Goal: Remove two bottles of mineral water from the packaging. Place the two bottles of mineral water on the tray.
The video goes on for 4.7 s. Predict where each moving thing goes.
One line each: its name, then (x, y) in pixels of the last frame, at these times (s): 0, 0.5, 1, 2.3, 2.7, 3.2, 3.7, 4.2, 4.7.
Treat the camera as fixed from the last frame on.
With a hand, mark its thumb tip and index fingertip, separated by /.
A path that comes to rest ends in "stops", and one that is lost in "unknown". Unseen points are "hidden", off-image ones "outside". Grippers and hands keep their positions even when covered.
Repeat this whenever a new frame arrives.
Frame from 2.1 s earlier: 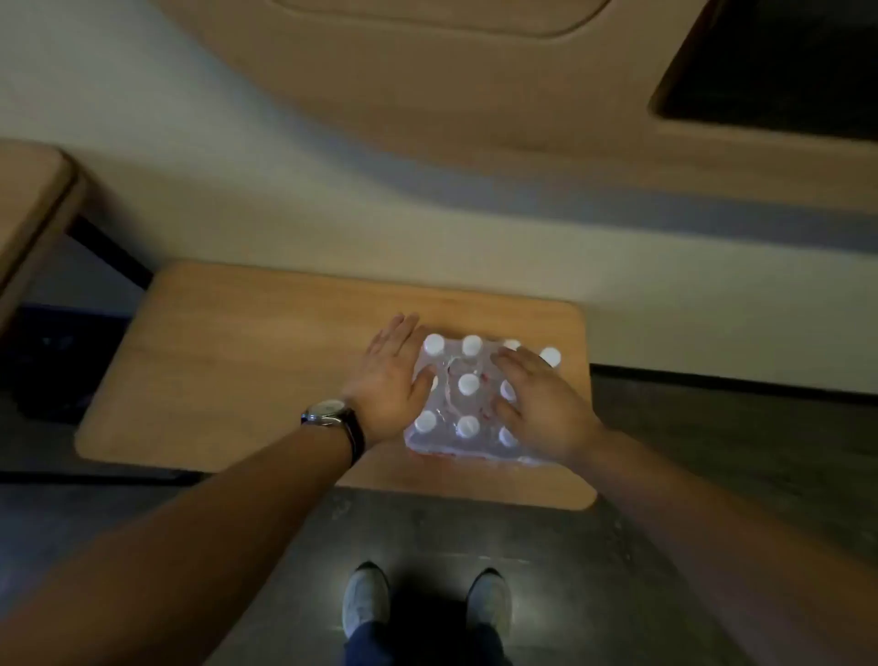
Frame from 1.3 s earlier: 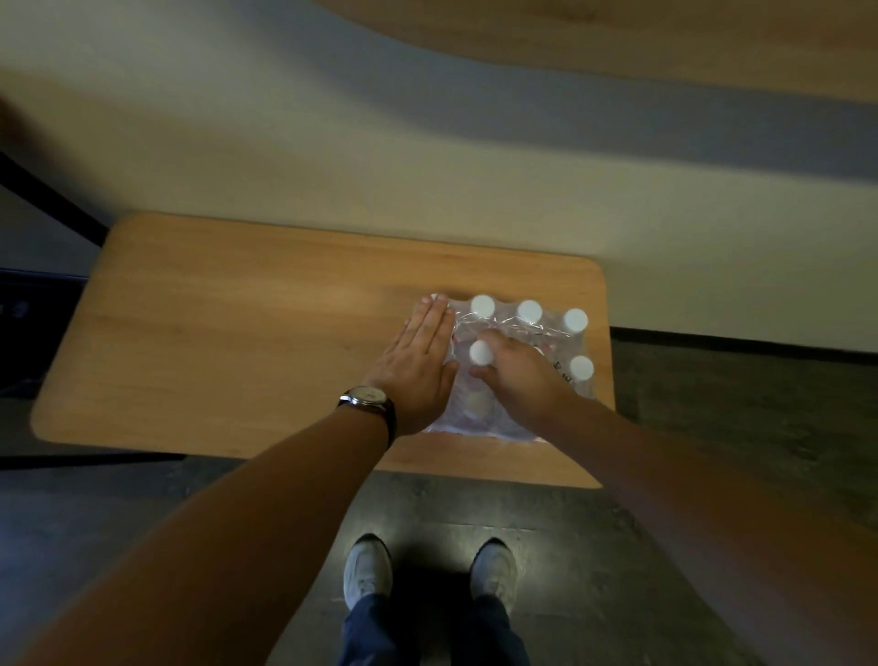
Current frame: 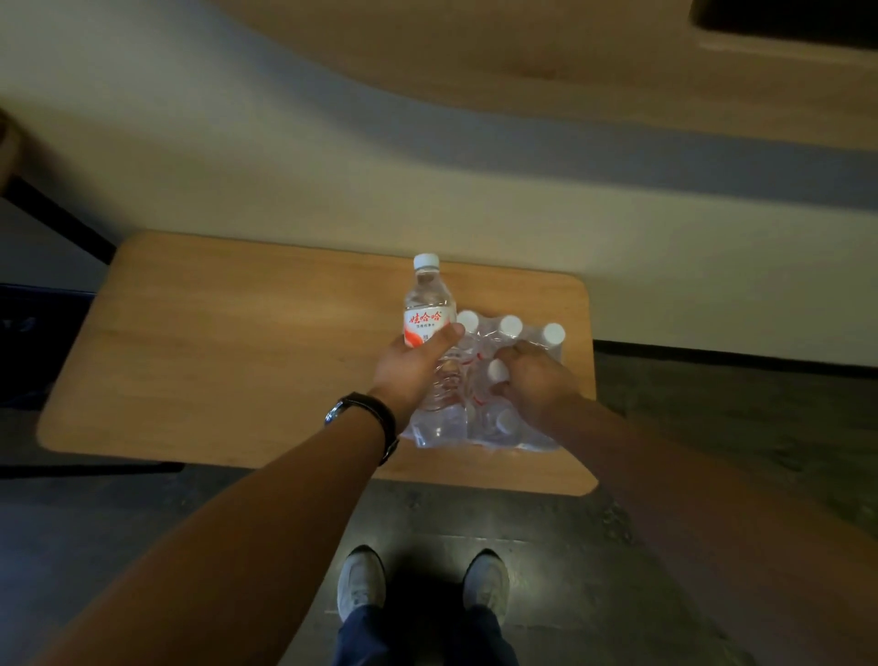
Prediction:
water bottle with red and white label: (432, 349) (437, 352) (404, 379) hidden hidden hidden outside outside outside
water bottle with red and white label: (495, 386) (535, 329) (565, 368) hidden hidden hidden outside outside outside
left hand: (460, 329)/(448, 341) (445, 311)/(445, 336) (415, 326)/(422, 345) unknown
right hand: (493, 385)/(497, 359) (583, 268)/(577, 265) (564, 181)/(529, 242) unknown

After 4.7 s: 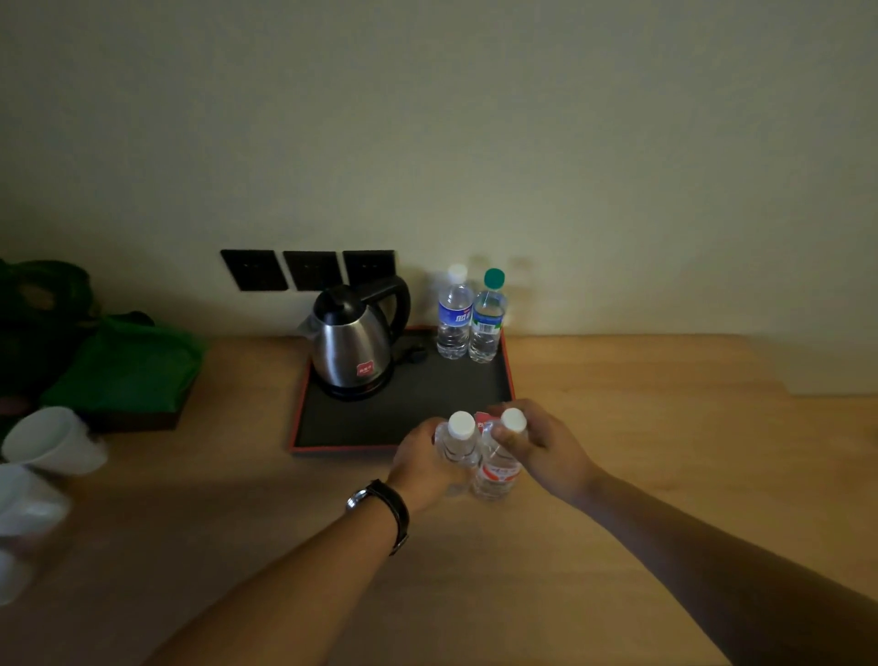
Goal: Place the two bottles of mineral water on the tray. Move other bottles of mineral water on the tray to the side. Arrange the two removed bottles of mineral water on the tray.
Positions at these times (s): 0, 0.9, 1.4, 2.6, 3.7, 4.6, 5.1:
water bottle with red and white label: (457, 455) (459, 462) (459, 462) hidden hidden (456, 457) (464, 400)
water bottle with red and white label: (501, 459) (504, 465) (504, 465) hidden hidden (502, 457) (510, 400)
water bottle with blue label and white cap: (454, 314) (454, 314) (458, 316) (706, 383) (787, 457) (787, 457) hidden
water bottle with green cap: (487, 319) (487, 319) (487, 322) (734, 404) (822, 486) (822, 486) hidden
left hand: (480, 471)/(461, 429) (498, 426)/(469, 381) (482, 300)/(452, 264) (760, 354)/(753, 342) (756, 387)/(746, 362) (478, 455)/(473, 426) (486, 366)/(480, 351)
right hand: (494, 428)/(493, 417) (486, 402)/(487, 395) (484, 305)/(486, 276) (778, 369)/(790, 347) (773, 382)/(776, 366) (502, 461)/(505, 437) (505, 367)/(519, 354)

